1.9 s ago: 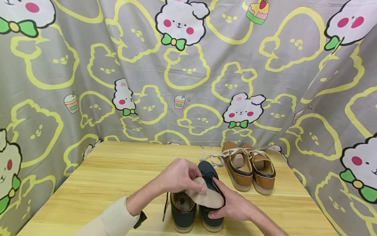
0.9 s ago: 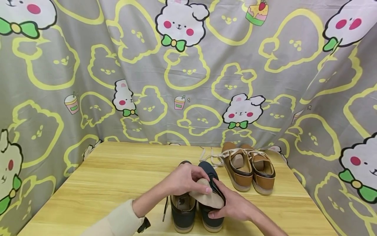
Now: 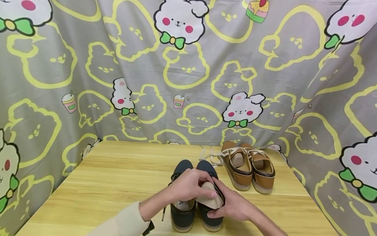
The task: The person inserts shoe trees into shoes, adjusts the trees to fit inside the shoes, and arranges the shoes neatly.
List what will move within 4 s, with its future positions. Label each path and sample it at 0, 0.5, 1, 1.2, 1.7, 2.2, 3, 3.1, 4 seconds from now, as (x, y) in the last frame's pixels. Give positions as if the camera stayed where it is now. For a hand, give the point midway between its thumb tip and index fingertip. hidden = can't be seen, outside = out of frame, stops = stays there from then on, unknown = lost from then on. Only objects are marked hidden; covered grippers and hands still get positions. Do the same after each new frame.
left hand: (215, 193) (213, 194) (215, 193) (213, 192) (213, 188) (210, 188) stops

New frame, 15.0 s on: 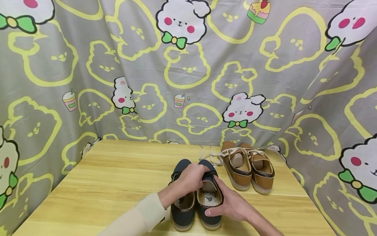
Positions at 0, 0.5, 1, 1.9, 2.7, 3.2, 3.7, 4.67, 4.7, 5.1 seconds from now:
beige shoe tree: (209, 187) (209, 187) (209, 187) (209, 187) (208, 187) (208, 187) (208, 187) (208, 185) (208, 185) (210, 174)
navy lace-up shoe: (183, 201) (183, 201) (183, 201) (183, 201) (183, 201) (183, 201) (182, 194) (184, 192) (184, 192) (186, 180)
navy lace-up shoe: (209, 195) (209, 195) (209, 195) (209, 195) (209, 195) (209, 195) (208, 194) (208, 193) (208, 192) (210, 181)
left hand: (207, 179) (207, 180) (206, 179) (206, 180) (184, 174) (177, 180) (178, 184) (176, 182) (176, 181) (178, 170)

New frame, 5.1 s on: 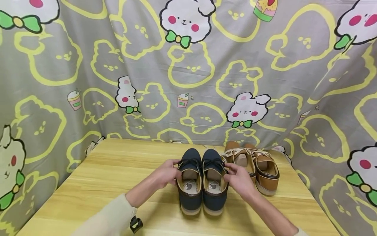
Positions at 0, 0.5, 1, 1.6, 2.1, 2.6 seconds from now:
beige shoe tree: (214, 174) (218, 155) (218, 152) (216, 156) stops
navy lace-up shoe: (190, 182) (197, 162) (199, 159) (197, 161) stops
navy lace-up shoe: (214, 182) (218, 162) (219, 158) (217, 161) stops
left hand: (181, 170) (189, 153) (190, 150) (191, 153) stops
right hand: (225, 171) (228, 151) (228, 148) (227, 150) stops

